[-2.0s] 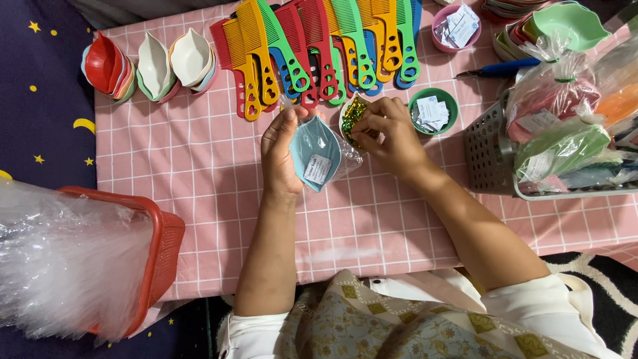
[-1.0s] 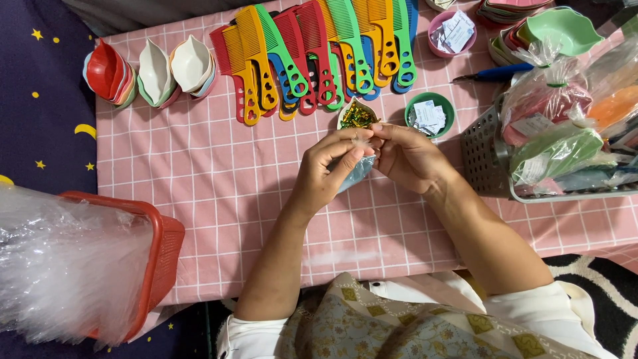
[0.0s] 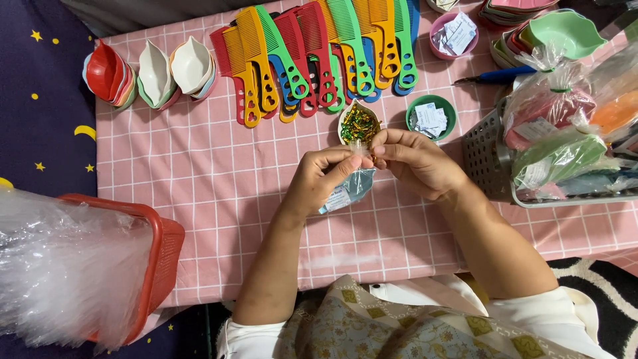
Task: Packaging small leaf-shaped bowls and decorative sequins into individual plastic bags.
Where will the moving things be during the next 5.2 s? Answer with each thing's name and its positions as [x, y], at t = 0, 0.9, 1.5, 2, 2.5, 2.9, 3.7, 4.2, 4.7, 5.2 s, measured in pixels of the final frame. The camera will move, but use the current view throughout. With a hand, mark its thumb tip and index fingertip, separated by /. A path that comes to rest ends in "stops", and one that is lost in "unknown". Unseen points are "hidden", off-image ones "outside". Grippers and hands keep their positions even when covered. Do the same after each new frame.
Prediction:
blue leaf bowl in clear bag: [350, 185] [355, 174] [344, 180] [364, 191] [367, 186] [357, 170] [362, 165] [368, 146] [374, 168] [382, 181]
left hand: [362, 160]/[372, 170] [360, 156]/[367, 163] [351, 150]/[362, 153] [357, 157]/[362, 169] [362, 157]/[366, 150] [353, 155]/[359, 148] [362, 176]/[366, 173] [367, 176]/[375, 175] [371, 175]/[377, 170] [378, 174]/[385, 174]
right hand: [376, 150]/[371, 153] [373, 144]/[372, 143] [378, 139]/[380, 140] [364, 166]/[366, 161] [362, 158]/[366, 156] [360, 157]/[366, 159] [369, 175]/[371, 171] [375, 178]/[380, 174] [383, 168]/[386, 166] [386, 165]/[386, 161]

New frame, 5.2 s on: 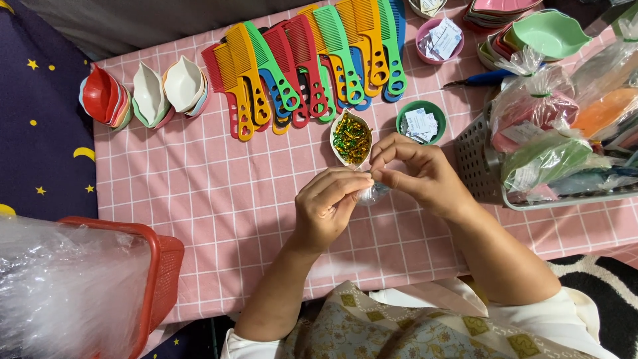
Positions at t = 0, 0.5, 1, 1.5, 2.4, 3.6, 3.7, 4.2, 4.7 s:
blue leaf bowl in clear bag: [371, 192] [368, 194] [369, 196] [371, 197] [371, 200] [371, 199] [371, 201] [375, 190] [367, 177]
left hand: [365, 186]/[372, 185] [354, 171]/[357, 164] [345, 164]/[345, 157] [346, 164]/[345, 160] [345, 165]/[341, 157] [353, 166]/[355, 165] [352, 165]/[355, 163] [319, 150]/[321, 145] [371, 165]/[362, 162]
right hand: [374, 175]/[374, 171] [362, 179]/[360, 170] [360, 175]/[355, 169] [359, 175]/[354, 170] [356, 181]/[359, 178] [353, 185]/[355, 181] [353, 184]/[355, 180] [362, 170]/[363, 168] [373, 144]/[368, 140]

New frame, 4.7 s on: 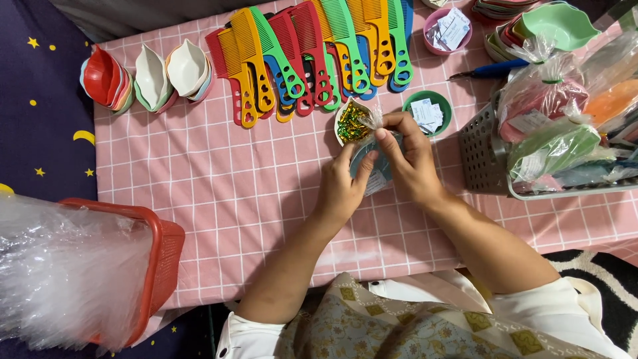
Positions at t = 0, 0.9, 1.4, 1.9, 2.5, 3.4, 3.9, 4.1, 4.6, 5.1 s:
blue leaf bowl in clear bag: [373, 165] [372, 168] [372, 168] [349, 142] [353, 139] [357, 143] [605, 170] [603, 170] [598, 167] [596, 151]
left hand: [378, 152]/[368, 150] [371, 148]/[366, 148] [368, 148]/[363, 149] [321, 130]/[347, 127] [343, 138]/[346, 127] [350, 154]/[338, 128] [326, 153]/[326, 112] [366, 157]/[366, 118] [509, 99]/[501, 72] [607, 65]/[558, 31]
right hand: [380, 131]/[375, 127] [380, 133]/[376, 136] [381, 133]/[376, 133] [378, 130]/[377, 120] [363, 142]/[366, 125] [369, 143]/[377, 131] [628, 222]/outside unknown

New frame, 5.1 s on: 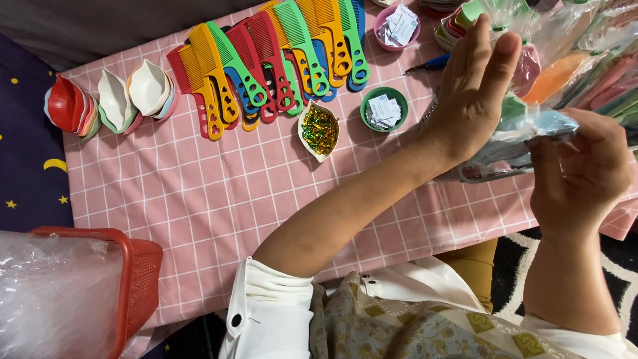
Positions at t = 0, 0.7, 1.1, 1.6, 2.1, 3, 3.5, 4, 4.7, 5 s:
blue leaf bowl in clear bag: [533, 128] [509, 138] [500, 159] [506, 132] [502, 127] [491, 140] stops
gold twist tie: hidden [498, 150] [491, 179] hidden hidden [475, 155] stops
left hand: [505, 46]/[482, 17] [487, 83]/[490, 19] [471, 85]/[479, 24] [441, 84]/[463, 32] [463, 83]/[464, 36] [434, 80]/[444, 44] [387, 157]/[392, 111] [138, 324]/[104, 347] [85, 304]/[85, 312] [62, 346]/[51, 357]
right hand: [537, 132]/[566, 121] [504, 156]/[532, 127] [491, 175]/[532, 121] [516, 123]/[531, 105] [515, 143]/[524, 106] [488, 151]/[531, 105] [509, 168]/[576, 128] [447, 255]/[454, 235] [392, 202]/[389, 194] [389, 194]/[387, 188]

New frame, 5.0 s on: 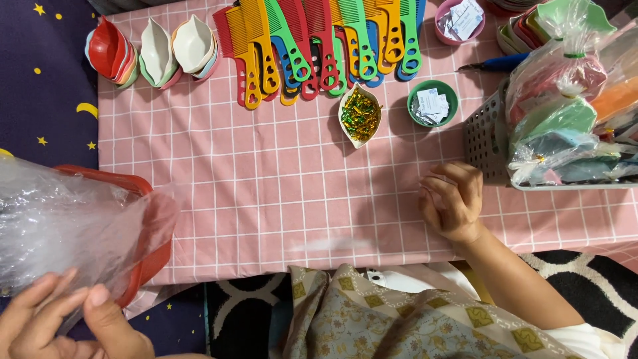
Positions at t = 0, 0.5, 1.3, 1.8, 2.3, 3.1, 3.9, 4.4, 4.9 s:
clear plastic bag: [125, 244] [289, 182] [257, 175] [257, 175] [257, 175] [257, 175] [257, 175] [287, 181] [312, 197]
stack of leaf-shaped bowls: [115, 57] [115, 57] [115, 57] [109, 53] [125, 4] [298, 123] stops
red leaf-shaped bowl: [104, 48] [104, 48] [104, 48] [98, 45] outside [304, 124] [301, 124] [308, 109] [321, 145]
left hand: [95, 280]/[82, 289] [256, 157]/[254, 155] [120, 79]/[100, 65] [91, 25]/[79, 24] [118, 32]/[123, 31] [261, 126]/[268, 124] [235, 175]/[229, 161] [251, 188]/[257, 188] [299, 169]/[301, 167]
right hand: [426, 187]/[425, 181] [428, 179]/[429, 176] [438, 173]/[433, 170] [429, 172]/[427, 168] [430, 171]/[429, 167] [415, 176]/[416, 171] [325, 110]/[337, 100] [333, 93]/[337, 85] [335, 114]/[331, 106]

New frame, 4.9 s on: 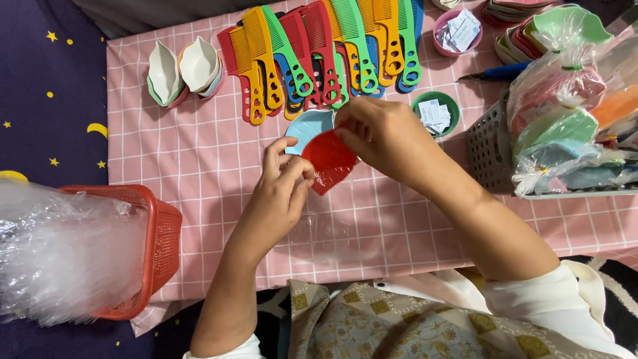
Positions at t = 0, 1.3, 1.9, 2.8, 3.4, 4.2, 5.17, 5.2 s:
clear plastic bag: [324, 214] [361, 221] [371, 193] [370, 198] [369, 197] [361, 185] [377, 185] [379, 183]
red leaf-shaped bowl: [329, 160] [358, 208] [370, 185] [373, 193] [373, 196] [366, 184] [382, 187] [383, 184]
white paper label: hidden hidden hidden [381, 160] [370, 189] [363, 180] [375, 193] [376, 189]
left hand: [308, 184]/[310, 182] [343, 184]/[359, 184] [356, 158]/[375, 157] [363, 163]/[370, 159] [370, 173]/[377, 155] [352, 164]/[370, 148] [357, 155]/[361, 148] [357, 154]/[360, 146]
right hand: [342, 130]/[338, 122] [390, 139]/[391, 143] [432, 112]/[430, 92] [388, 148]/[382, 144] [382, 159]/[383, 154] [384, 151]/[382, 151] [384, 169]/[383, 125] [380, 165]/[381, 129]

